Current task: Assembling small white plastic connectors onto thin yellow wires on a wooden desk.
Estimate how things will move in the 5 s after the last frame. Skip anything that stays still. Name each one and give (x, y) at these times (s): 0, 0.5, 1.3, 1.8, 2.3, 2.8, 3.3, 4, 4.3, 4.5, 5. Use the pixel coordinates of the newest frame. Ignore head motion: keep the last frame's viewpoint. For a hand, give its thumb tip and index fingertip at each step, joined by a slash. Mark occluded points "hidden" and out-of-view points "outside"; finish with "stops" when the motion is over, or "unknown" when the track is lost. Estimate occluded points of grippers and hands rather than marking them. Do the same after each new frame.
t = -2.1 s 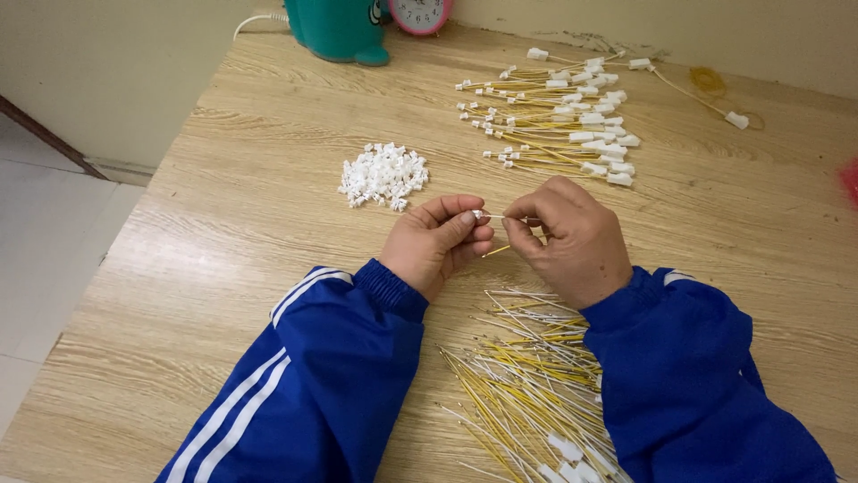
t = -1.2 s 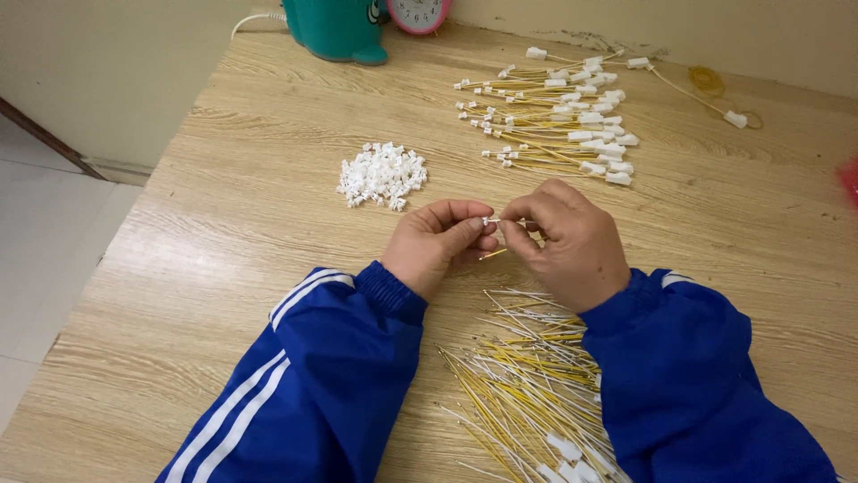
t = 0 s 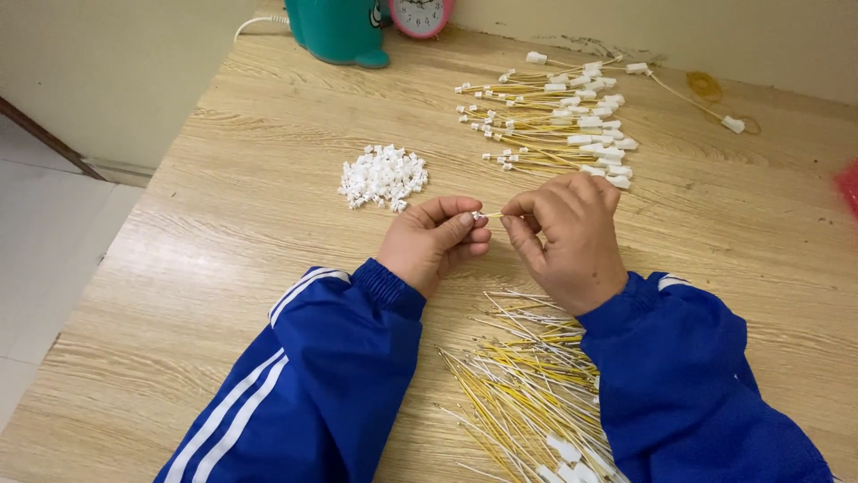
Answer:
yellow and white wire pair with plug: (497, 215) (496, 217) (496, 222) (496, 220) (494, 222) (495, 223) (495, 224) (509, 177) (518, 194) stops
small white connector: (476, 215) (480, 217) (481, 219) (477, 217) (480, 219) (480, 219) (482, 222) (463, 190) hidden hidden hidden
yellow and white wire pair with plug: hidden hidden hidden hidden hidden hidden hidden hidden hidden (560, 297) (590, 259)
left hand: (472, 216)/(478, 207) (477, 218)/(481, 207) (477, 219)/(482, 208) (473, 218)/(479, 207) (475, 219)/(481, 210) (476, 220)/(480, 210) (478, 221)/(484, 212) (457, 202)/(455, 177) (469, 214)/(463, 179) (469, 217)/(467, 179) (480, 211)/(481, 179)
right hand: (506, 216)/(510, 214) (507, 216)/(508, 216) (509, 219)/(509, 220) (512, 218)/(506, 221) (506, 220)/(504, 223) (510, 219)/(507, 225) (508, 222)/(503, 227) (536, 199)/(526, 178) (594, 239)/(589, 227) (614, 293)/(608, 276) (631, 273)/(628, 263)

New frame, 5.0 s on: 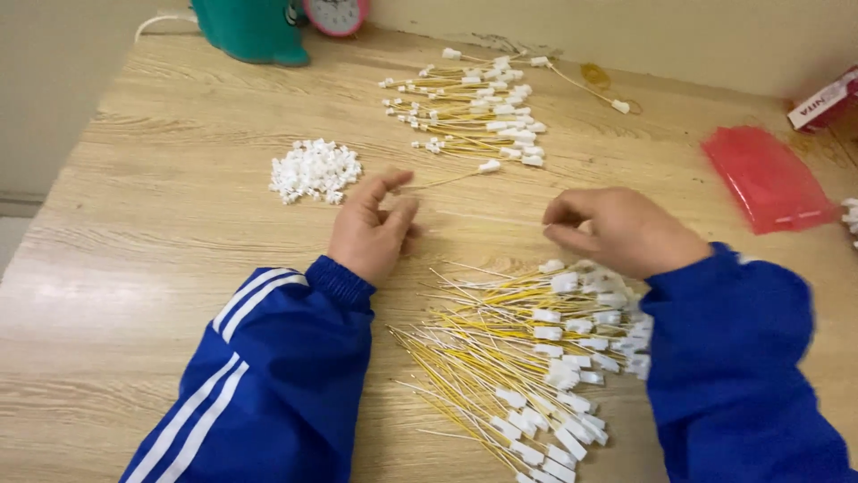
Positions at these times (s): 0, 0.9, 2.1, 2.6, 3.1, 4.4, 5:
yellow and white wire pair with plug: (516, 228) (474, 200) (421, 193) (424, 216) (422, 220) (426, 211) (430, 208)
small white connector: hidden hidden hidden (332, 195) hidden (396, 194) (402, 195)
left hand: (413, 194)/(411, 165) (409, 190)/(417, 197) (413, 192)/(407, 187) (330, 202)/(332, 187) (339, 199)/(338, 195) (392, 201)/(393, 192) (402, 200)/(397, 190)
right hand: (551, 235)/(548, 227) (530, 211)/(529, 213) (429, 197)/(428, 196) (432, 210)/(432, 208) (430, 213)/(427, 210) (432, 204)/(429, 200) (430, 196)/(429, 191)

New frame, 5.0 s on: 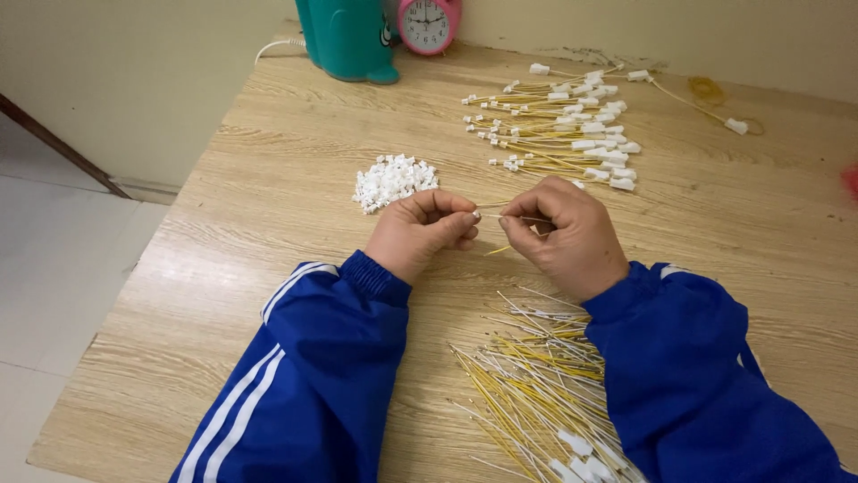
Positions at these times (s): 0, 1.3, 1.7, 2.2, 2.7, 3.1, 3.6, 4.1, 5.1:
yellow and white wire pair with plug: (504, 231) (505, 240) (501, 237) (486, 224) (491, 216) (490, 217) (491, 218) (490, 222) (553, 185)
small white connector: (476, 213) (478, 227) (480, 222) (464, 209) (471, 216) (474, 218) (474, 220) (477, 222) (522, 178)
left hand: (475, 219)/(472, 208) (474, 227)/(475, 219) (478, 225)/(478, 217) (461, 210)/(462, 203) (467, 215)/(469, 208) stops
right hand: (505, 219)/(504, 214) (502, 225)/(500, 227) (500, 220)/(498, 221) (495, 233)/(484, 232) (502, 217)/(503, 226) (502, 216)/(504, 223) (501, 218)/(503, 220) (498, 219)/(499, 223) (546, 194)/(556, 182)

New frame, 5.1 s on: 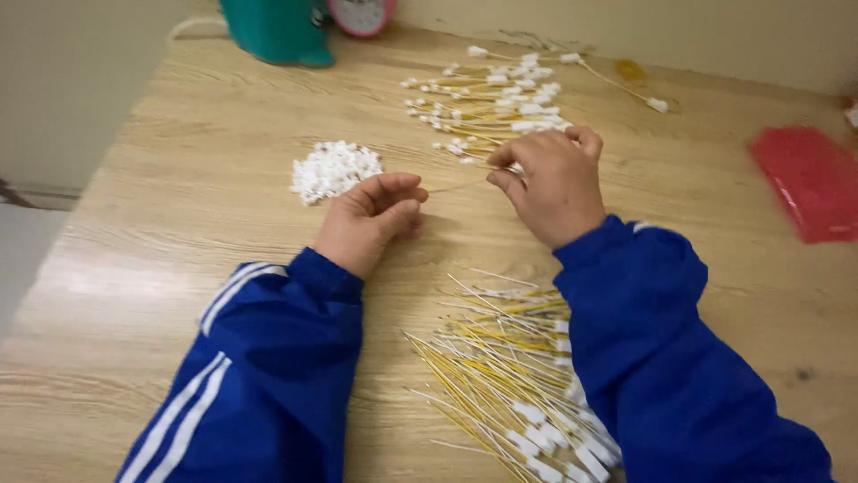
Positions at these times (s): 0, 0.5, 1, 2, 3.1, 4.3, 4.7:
yellow and white wire pair with plug: (491, 164) (517, 179) stops
small white connector: (465, 161) (457, 179) stops
yellow and white wire pair with plug: hidden (523, 284) (525, 279) (510, 215) (436, 203) (442, 220) (447, 217)
left hand: (416, 206)/(416, 182) (425, 215)/(428, 197) (425, 217)/(431, 201) (431, 213)/(455, 214) (433, 210)/(434, 204) (361, 208)/(364, 201) (417, 208)/(417, 193)
right hand: (488, 176)/(496, 163) (580, 265)/(574, 256) (577, 282)/(581, 268) (576, 215)/(580, 205) (441, 205)/(441, 201) stops

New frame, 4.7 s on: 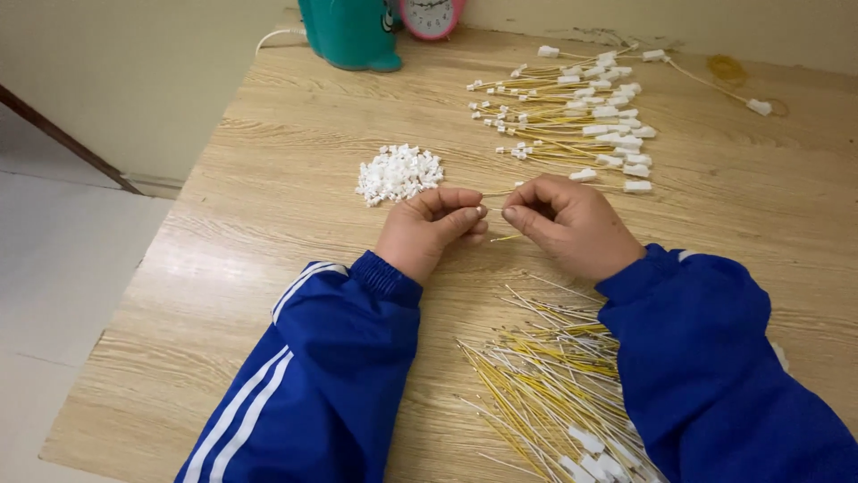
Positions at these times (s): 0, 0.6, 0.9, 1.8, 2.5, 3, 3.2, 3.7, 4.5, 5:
yellow and white wire pair with plug: (507, 224) (505, 226) (506, 226) (504, 227) (501, 232) (488, 216) stops
right hand: (509, 213)/(507, 211) (508, 214)/(508, 210) (509, 212)/(511, 209) (511, 213)/(510, 216) (505, 214)/(506, 219) (498, 215)/(487, 222) (499, 219)/(490, 223) (497, 208)/(504, 212) (502, 205)/(502, 211) (501, 211)/(501, 218)

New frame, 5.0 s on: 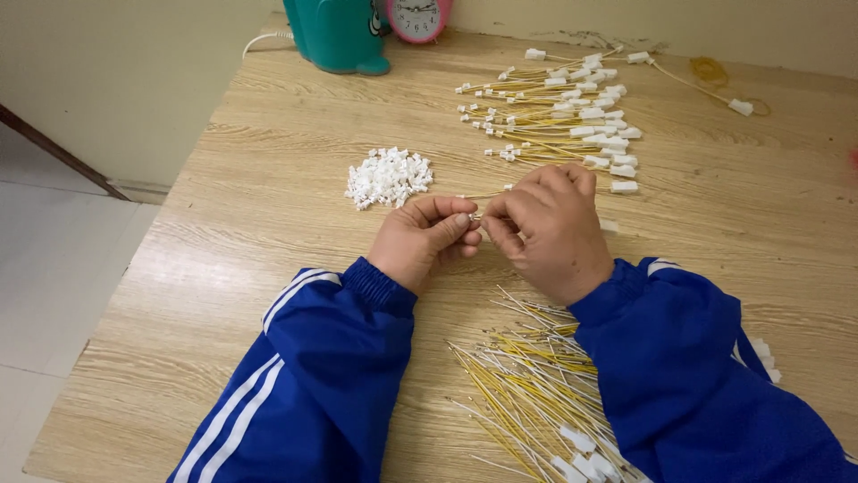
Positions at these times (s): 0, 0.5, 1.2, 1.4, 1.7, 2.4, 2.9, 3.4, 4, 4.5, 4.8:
yellow and white wire pair with plug: (480, 217) (479, 214) (475, 209) (477, 195) (482, 193) (538, 191) (563, 192) stops
small white connector: (472, 217) (473, 212) (465, 208) (460, 200) (459, 197) (509, 189) stops
yellow and white wire pair with plug: hidden hidden hidden hidden hidden hidden hidden (614, 297) (617, 245) (537, 212) (536, 214)
left hand: (469, 217)/(472, 207) (467, 213)/(469, 204) (460, 208)/(465, 198) (441, 196)/(445, 187) (447, 197)/(444, 189) (435, 191)/(426, 179) (453, 207)/(449, 189) (472, 224)/(474, 208) (468, 207)/(480, 212) (476, 220)/(485, 213) (469, 222)/(477, 213)
right hand: (490, 212)/(490, 220) (489, 208)/(491, 216) (487, 213)/(488, 210) (497, 198)/(497, 199) (497, 201)/(497, 199) (547, 199)/(548, 182) (596, 196)/(612, 172) (669, 289)/(663, 280) (693, 240)/(687, 236) (598, 211)/(597, 198) (587, 215)/(589, 189)

